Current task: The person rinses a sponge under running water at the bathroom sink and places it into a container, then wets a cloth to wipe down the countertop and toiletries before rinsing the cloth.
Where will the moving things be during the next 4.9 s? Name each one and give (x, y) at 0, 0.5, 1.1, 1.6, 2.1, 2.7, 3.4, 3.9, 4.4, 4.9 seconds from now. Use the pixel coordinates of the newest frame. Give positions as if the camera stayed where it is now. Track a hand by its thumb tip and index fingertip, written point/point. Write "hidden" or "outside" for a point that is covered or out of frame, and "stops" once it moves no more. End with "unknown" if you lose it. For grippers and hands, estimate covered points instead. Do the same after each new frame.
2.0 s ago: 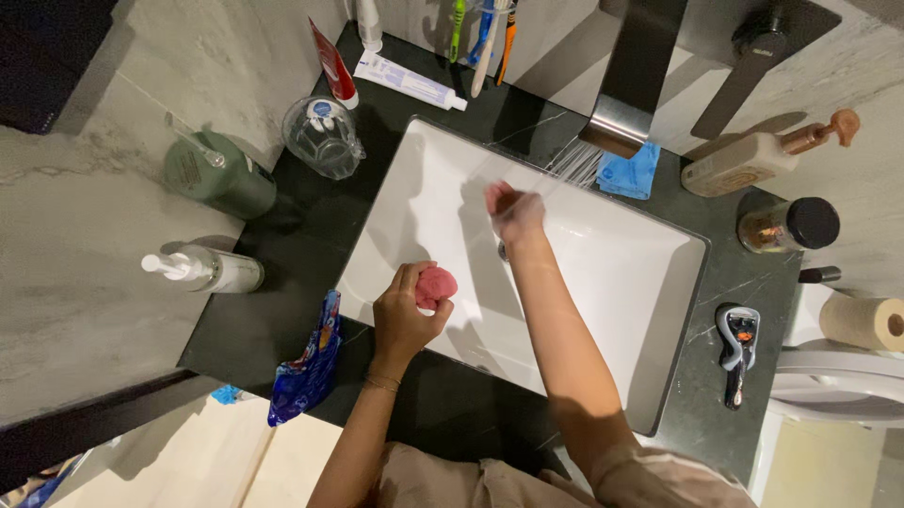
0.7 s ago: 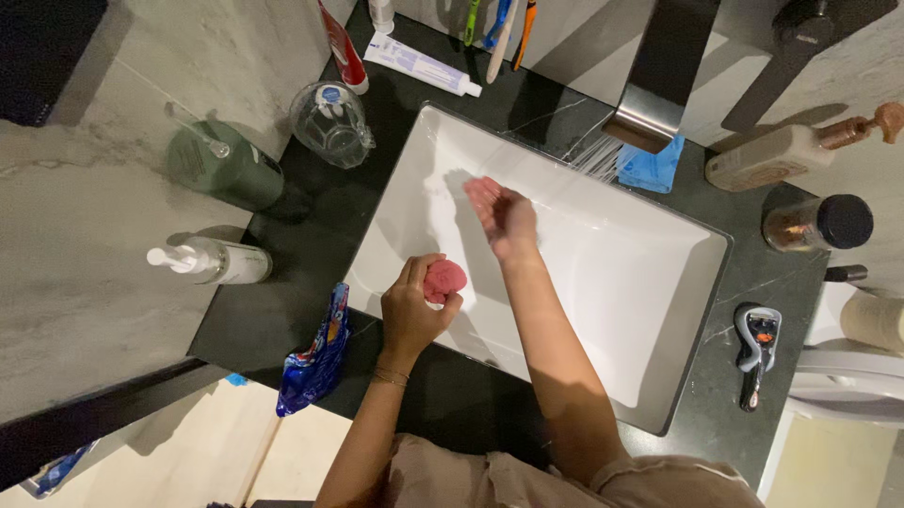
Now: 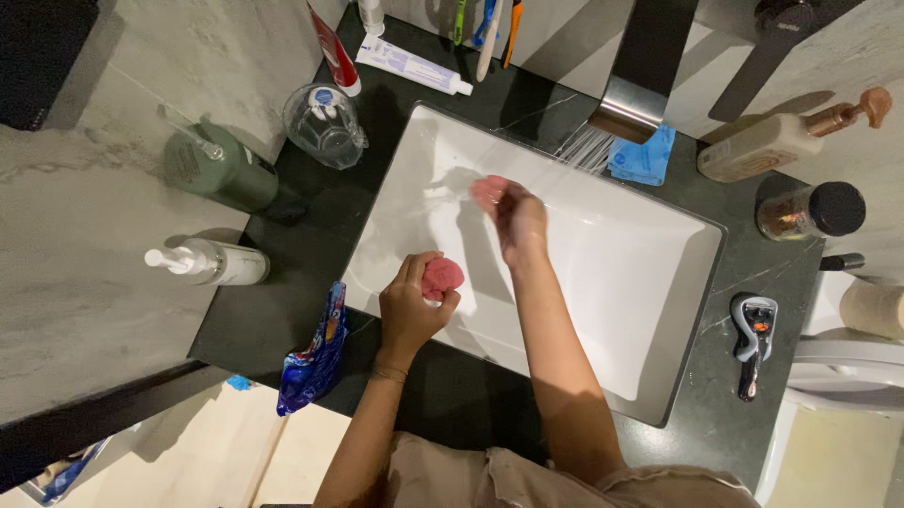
right hand: (508, 189)/(485, 182) (547, 199)/(531, 182) (571, 173)/(549, 163) (563, 240)/(571, 231) (500, 234)/(488, 230) (583, 157)/(578, 149) (499, 147)/(478, 141) (558, 169)/(547, 156) (504, 160)/(488, 147) (594, 162)/(588, 153)

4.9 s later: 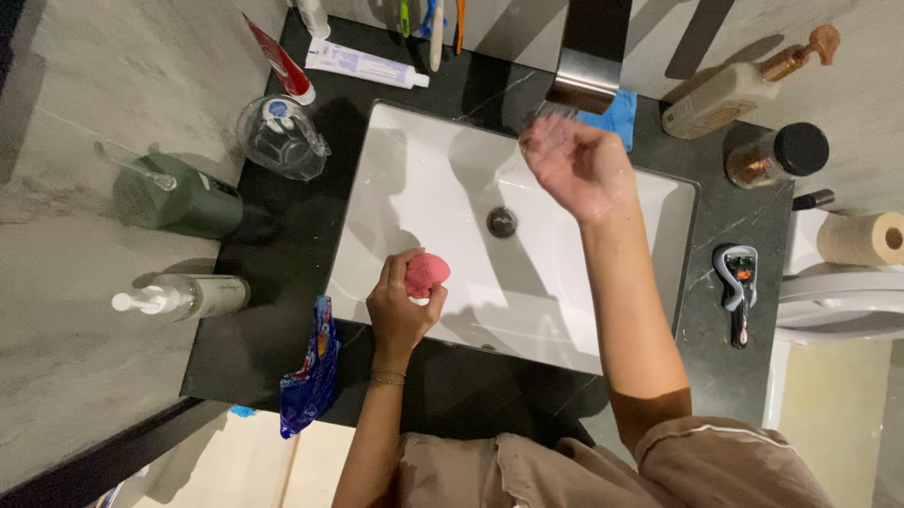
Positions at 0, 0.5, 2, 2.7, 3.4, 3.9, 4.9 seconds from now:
pink sponge: (425, 274) (424, 273) (506, 182) (495, 173) (506, 170) (534, 179) (639, 379)
left hand: (436, 280)/(419, 250) (435, 282)/(421, 252) (493, 189)/(511, 203) (444, 244)/(436, 244) (445, 241)/(442, 242) (502, 180)/(497, 183) (510, 98)/(511, 120)
right hand: (567, 129)/(559, 120) (582, 149)/(574, 147) (483, 176)/(496, 178) (478, 150)/(481, 186) (516, 146)/(519, 164) (536, 170)/(529, 185) (717, 406)/(691, 380)

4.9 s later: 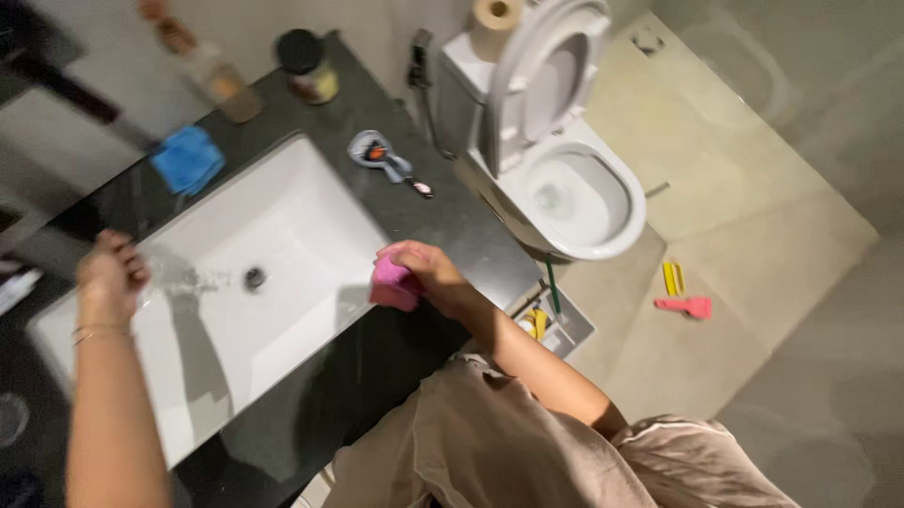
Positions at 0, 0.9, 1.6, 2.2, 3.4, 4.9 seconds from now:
pink sponge: (395, 281) (552, 336) hidden hidden hidden hidden
left hand: (103, 232)/(120, 243) (59, 283)/(59, 246) (188, 348)/(191, 345) (208, 319)/(202, 318) (157, 247)/(190, 255) (135, 273)/(168, 261)
right hand: (398, 256)/(386, 254) (632, 236)/(626, 233) (190, 300)/(190, 310) (119, 270)/(118, 281) (298, 246)/(301, 213) (337, 265)/(343, 264)

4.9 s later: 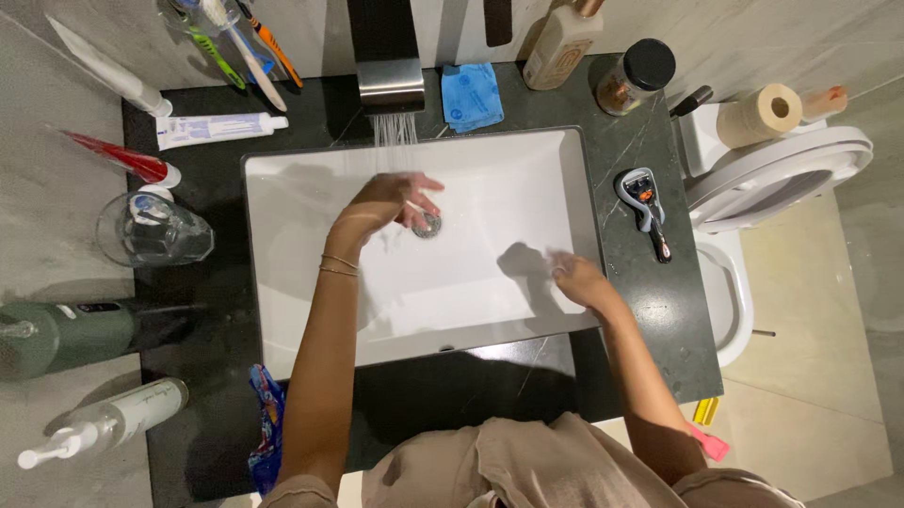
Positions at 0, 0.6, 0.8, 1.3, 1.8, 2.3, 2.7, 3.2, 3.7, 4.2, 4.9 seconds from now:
blue cleaning cloth: (472, 97) (472, 97) (472, 97) (472, 97) (472, 97) (472, 97) (472, 97) (472, 97) (472, 97) (472, 97) (483, 77)
left hand: (422, 187)/(441, 189) (347, 212)/(365, 234) (373, 216)/(385, 234) (419, 150)/(457, 163) (349, 205)/(377, 187) (385, 177)/(402, 173) (380, 164)/(418, 155) (368, 223)/(365, 221) (415, 272)/(409, 241) (412, 211)/(407, 225) (408, 221)/(406, 213)
right hand: (549, 274)/(543, 271) (392, 182)/(375, 182) (392, 156)/(385, 160) (544, 260)/(557, 231) (415, 187)/(394, 192) (441, 137)/(457, 163) (455, 164)/(436, 171) (410, 184)/(405, 190) (419, 278)/(416, 241) (412, 192)/(400, 198) (434, 122)/(454, 74)

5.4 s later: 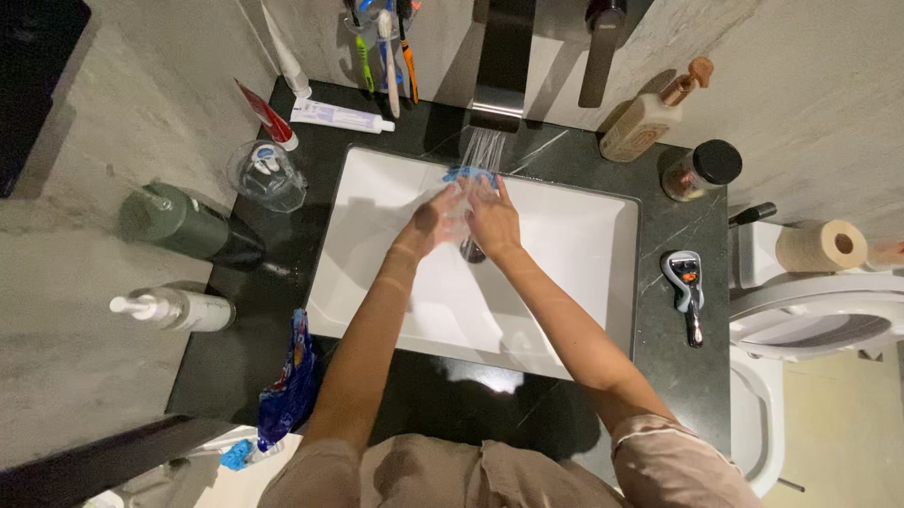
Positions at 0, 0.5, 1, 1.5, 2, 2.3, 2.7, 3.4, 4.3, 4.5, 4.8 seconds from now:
blue cleaning cloth: (472, 178) (486, 196) (449, 217) (478, 233) (468, 220) (465, 223) (465, 217) (471, 224) (475, 248) (457, 238) (450, 240)
dark blue plastic packet: (287, 388) (287, 388) (287, 388) (287, 388) (287, 388) (274, 407) (326, 284) outside outside stops
left hand: (447, 192)/(454, 187) (457, 190)/(463, 190) (460, 250)/(442, 236) (470, 244)/(467, 230) (456, 221)/(460, 219) (452, 224)/(456, 219) (449, 231)/(450, 217) (462, 224)/(462, 212) (473, 244)/(470, 242) (458, 230)/(454, 243) (445, 212)/(453, 239)
right hand: (470, 215)/(462, 180) (465, 213)/(471, 198) (471, 223)/(465, 228) (491, 225)/(486, 230) (349, 324)/(323, 308) (259, 418)/(250, 414) (350, 330)/(338, 303) outside outside (777, 481)/(765, 466) (556, 309)/(543, 303)

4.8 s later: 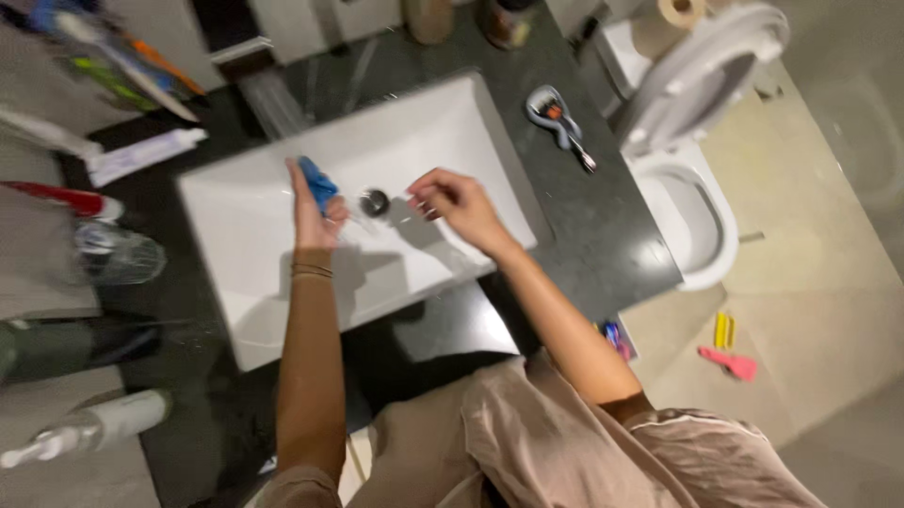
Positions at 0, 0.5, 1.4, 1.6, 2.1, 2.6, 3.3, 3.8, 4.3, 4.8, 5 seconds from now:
blue cleaning cloth: (318, 185) (293, 154) (353, 165) (362, 180) (394, 199) (406, 207) (424, 220) (439, 229) (454, 237) (536, 262) (552, 277)
left hand: (292, 161)/(321, 182) (289, 141)/(299, 120) (324, 147)/(345, 139) (342, 167)/(309, 153) (351, 184)/(301, 188) (340, 201)/(318, 197) (345, 210)/(334, 203) (343, 222)/(336, 216) (446, 244)/(431, 223) (538, 285)/(518, 260) (548, 282)/(527, 266)
right hand: (427, 185)/(415, 187) (306, 98)/(294, 98) (340, 132)/(308, 137) (350, 156)/(321, 149) (384, 169)/(398, 203) (389, 157)/(401, 200) (403, 179)/(405, 205) (467, 153)/(471, 196) (475, 234)/(453, 219) (556, 248)/(546, 250) (579, 260)/(563, 261)

